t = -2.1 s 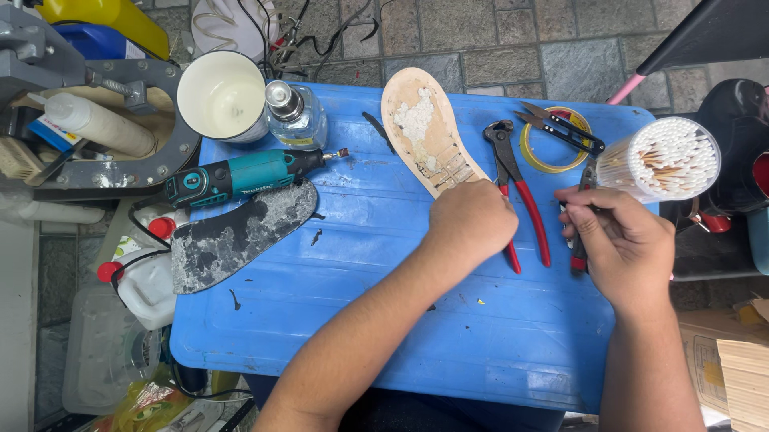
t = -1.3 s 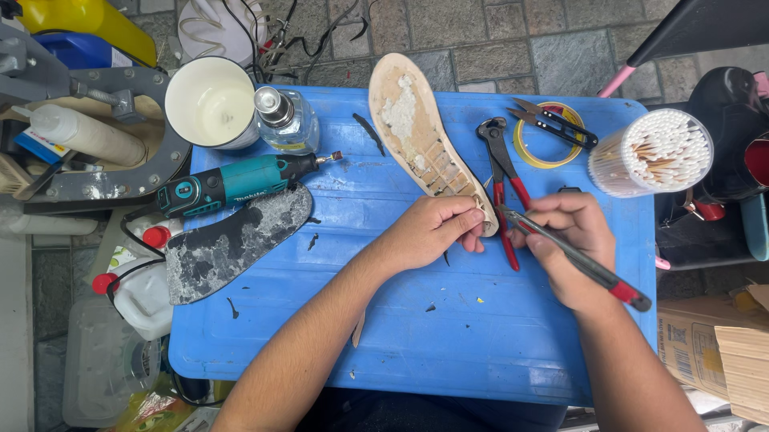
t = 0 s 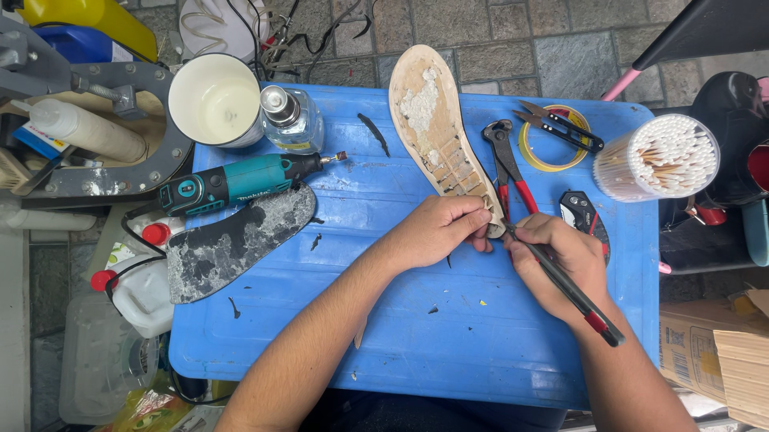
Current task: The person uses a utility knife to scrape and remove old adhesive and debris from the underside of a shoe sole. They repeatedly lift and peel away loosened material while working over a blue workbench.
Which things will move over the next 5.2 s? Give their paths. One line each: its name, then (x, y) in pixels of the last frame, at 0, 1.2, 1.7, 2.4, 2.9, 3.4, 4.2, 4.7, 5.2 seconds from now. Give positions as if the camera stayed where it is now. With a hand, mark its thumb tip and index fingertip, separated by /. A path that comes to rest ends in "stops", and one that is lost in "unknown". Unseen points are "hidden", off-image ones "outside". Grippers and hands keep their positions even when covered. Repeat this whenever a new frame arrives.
beige shoe sole: (440, 142) (453, 136) (451, 134) (453, 134) (454, 135) (469, 132) (486, 135) (485, 125) (484, 122)
grey and red utility knife: (565, 284) (569, 279) (547, 278) (562, 287) (553, 278) (551, 283) (567, 291) (579, 271) (568, 263)
left hand: (490, 213)/(482, 235) (491, 212)/(484, 234) (489, 214)/(486, 233) (489, 211)/(481, 235) (493, 213)/(484, 234) (489, 215)/(486, 233) (507, 219)/(494, 237) (505, 212)/(500, 226) (501, 212)/(501, 226)
right hand: (515, 244)/(523, 238) (517, 249)/(526, 246) (506, 241)/(515, 231) (514, 254)/(520, 257) (510, 246)/(519, 236) (507, 250)/(517, 251) (527, 249)/(537, 246) (535, 236)/(550, 231) (522, 231)/(533, 227)

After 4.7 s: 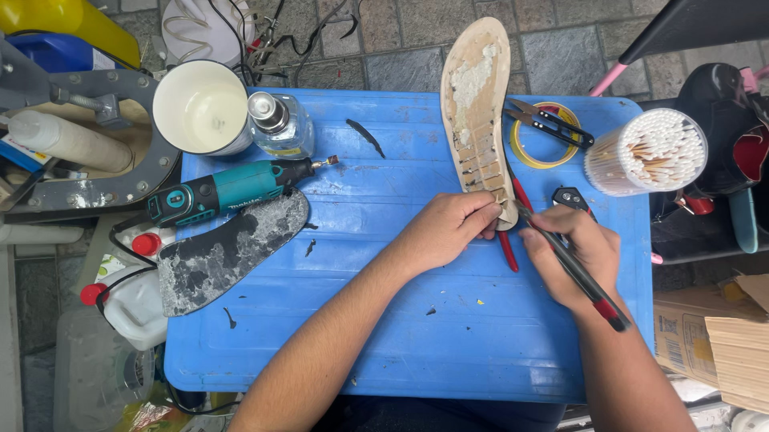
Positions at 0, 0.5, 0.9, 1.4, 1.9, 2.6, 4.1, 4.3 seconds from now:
beige shoe sole: (475, 124) (473, 120) (474, 121) (486, 119) (480, 117) (424, 135) (413, 132) (414, 127)
grey and red utility knife: (572, 265) (561, 257) (552, 257) (562, 259) (545, 255) (518, 248) (574, 243) (563, 238)
left hand: (497, 209)/(493, 224) (493, 209)/(494, 223) (492, 210)/(493, 227) (492, 208)/(494, 222) (480, 217)/(473, 218) (472, 241)/(462, 244) (474, 217)/(467, 213) (475, 222)/(471, 216)
right hand: (527, 233)/(542, 227) (515, 228)/(525, 223) (508, 226)/(519, 227) (516, 227)/(528, 220) (498, 228)/(514, 218) (473, 214)/(499, 222) (516, 231)/(522, 215) (501, 226)/(504, 207)

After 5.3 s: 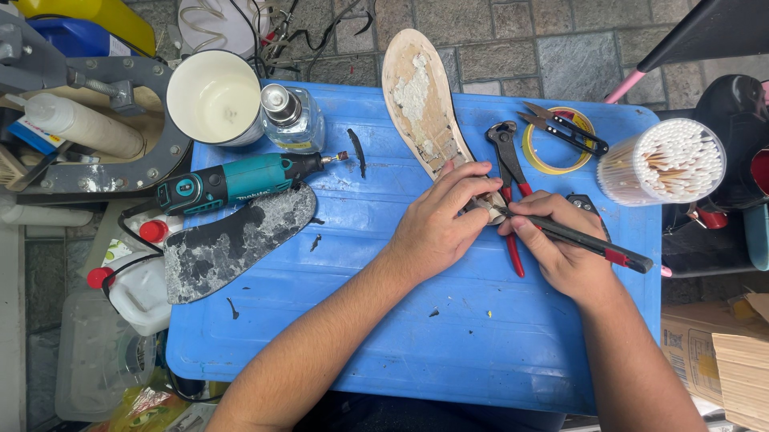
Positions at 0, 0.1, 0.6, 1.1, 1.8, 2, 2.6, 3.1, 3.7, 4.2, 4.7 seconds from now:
beige shoe sole: (433, 127) (433, 127) (436, 128) (439, 127) (439, 127) (439, 128) (440, 128) (444, 138) (456, 136) stops
grey and red utility knife: (576, 239) (586, 240) (576, 241) (589, 243) (583, 246) (597, 244) (583, 246) (628, 240) (608, 251) (583, 242) (574, 251)
left hand: (484, 221)/(482, 217) (483, 224)/(478, 220) (484, 224)/(478, 222) (481, 224)/(482, 220) (483, 223)/(480, 221) (478, 225)/(481, 220) (482, 223)/(481, 221) (490, 217)/(490, 212) (519, 212)/(514, 201) (521, 201)/(517, 188) (524, 204)/(515, 193)
right hand: (516, 218)/(516, 213) (521, 219)/(520, 214) (514, 222)/(514, 211) (525, 227)/(524, 221) (523, 225)/(518, 218) (535, 228)/(531, 223) (524, 225)/(521, 218) (569, 223)/(573, 211) (585, 224)/(595, 198) (558, 231)/(559, 208) (539, 236)/(544, 208)

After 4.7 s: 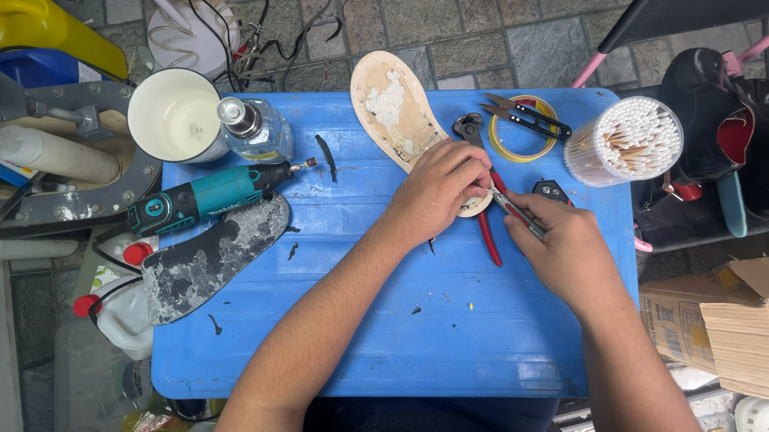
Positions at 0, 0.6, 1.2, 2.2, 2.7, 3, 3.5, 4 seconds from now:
grey and red utility knife: (543, 236) (513, 247) (511, 248) (518, 260) (549, 228) (548, 218) (550, 219) (535, 239)
left hand: (491, 194)/(481, 184) (490, 189)/(479, 180) (489, 187)/(479, 180) (488, 187)/(481, 180) (479, 195)/(471, 191) (476, 197)/(463, 191) stops
right hand: (508, 224)/(510, 196) (494, 232)/(501, 214) (493, 233)/(498, 217) (493, 240)/(499, 225) (513, 215)/(515, 190) (504, 207)/(511, 191) (500, 212)/(513, 202) (494, 219)/(506, 210)

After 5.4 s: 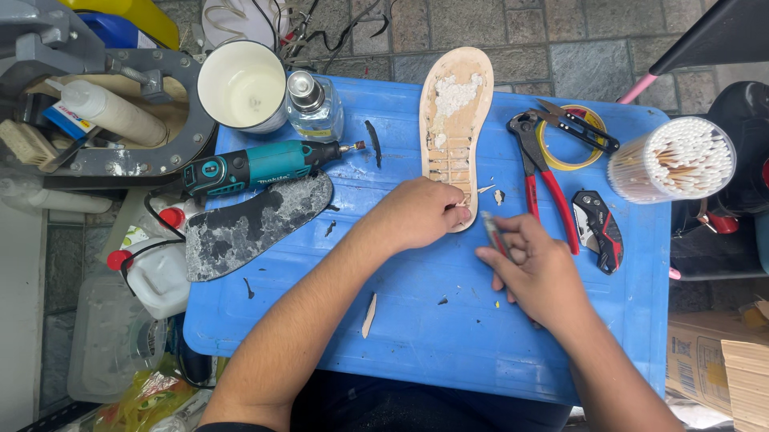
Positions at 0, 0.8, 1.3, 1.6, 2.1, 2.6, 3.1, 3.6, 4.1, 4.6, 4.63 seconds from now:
beige shoe sole: (451, 140) (462, 144) (466, 147) (467, 147) (469, 145) (470, 146) (468, 146) (476, 149) (466, 107) (429, 127) (429, 126)
grey and red utility knife: (511, 269) (499, 272) (497, 283) (504, 292) (500, 276) (499, 289) (499, 278) (500, 290) (514, 261) (551, 245) (559, 245)
left hand: (471, 214)/(452, 217) (465, 219)/(451, 221) (465, 220)/(453, 224) (465, 221)/(453, 224) (466, 219)/(452, 221) (465, 218)/(451, 223) (466, 222)/(453, 222) (464, 221)/(450, 226) (460, 193)/(462, 212) (435, 179)/(439, 177) (437, 180)/(436, 181)
right hand: (484, 258)/(495, 233) (471, 243)/(472, 240) (471, 255)/(470, 252) (477, 264)/(474, 262) (473, 242)/(473, 242) (474, 260)/(474, 260) (469, 244)/(470, 244) (473, 260)/(472, 259) (513, 243)/(509, 227) (529, 226)/(550, 184) (531, 226)/(548, 188)

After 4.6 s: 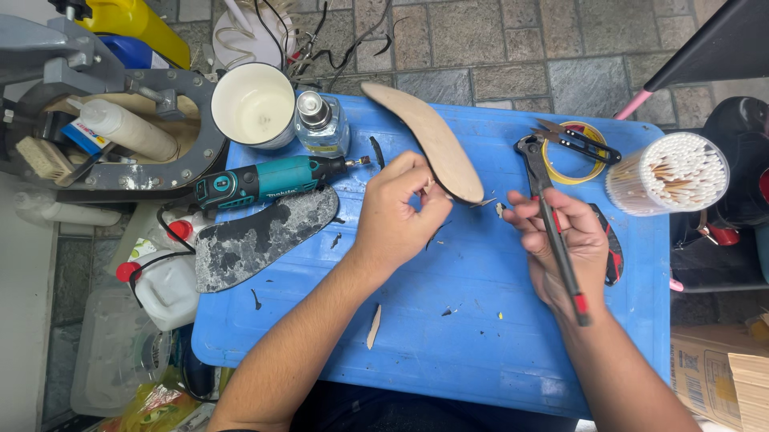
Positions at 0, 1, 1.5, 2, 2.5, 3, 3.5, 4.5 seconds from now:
beige shoe sole: (433, 138) (464, 170) (460, 158) (462, 158) (462, 160) (463, 161) (462, 162) (457, 166)
grey and red utility knife: (561, 252) (594, 246) (633, 247) (615, 233) (610, 250) (597, 258) (596, 266) (588, 266)
left hand: (441, 190)/(439, 191) (548, 222)/(558, 206) (530, 184)/(525, 182) (538, 188)/(534, 182) (539, 190)/(536, 183) (542, 190)/(538, 183) (539, 187)/(538, 179) (545, 171)/(540, 164)
right hand: (534, 234)/(549, 197) (536, 235)/(579, 220) (612, 218)/(584, 194) (587, 215)/(595, 190) (575, 208)/(580, 206) (570, 215)/(578, 216) stops

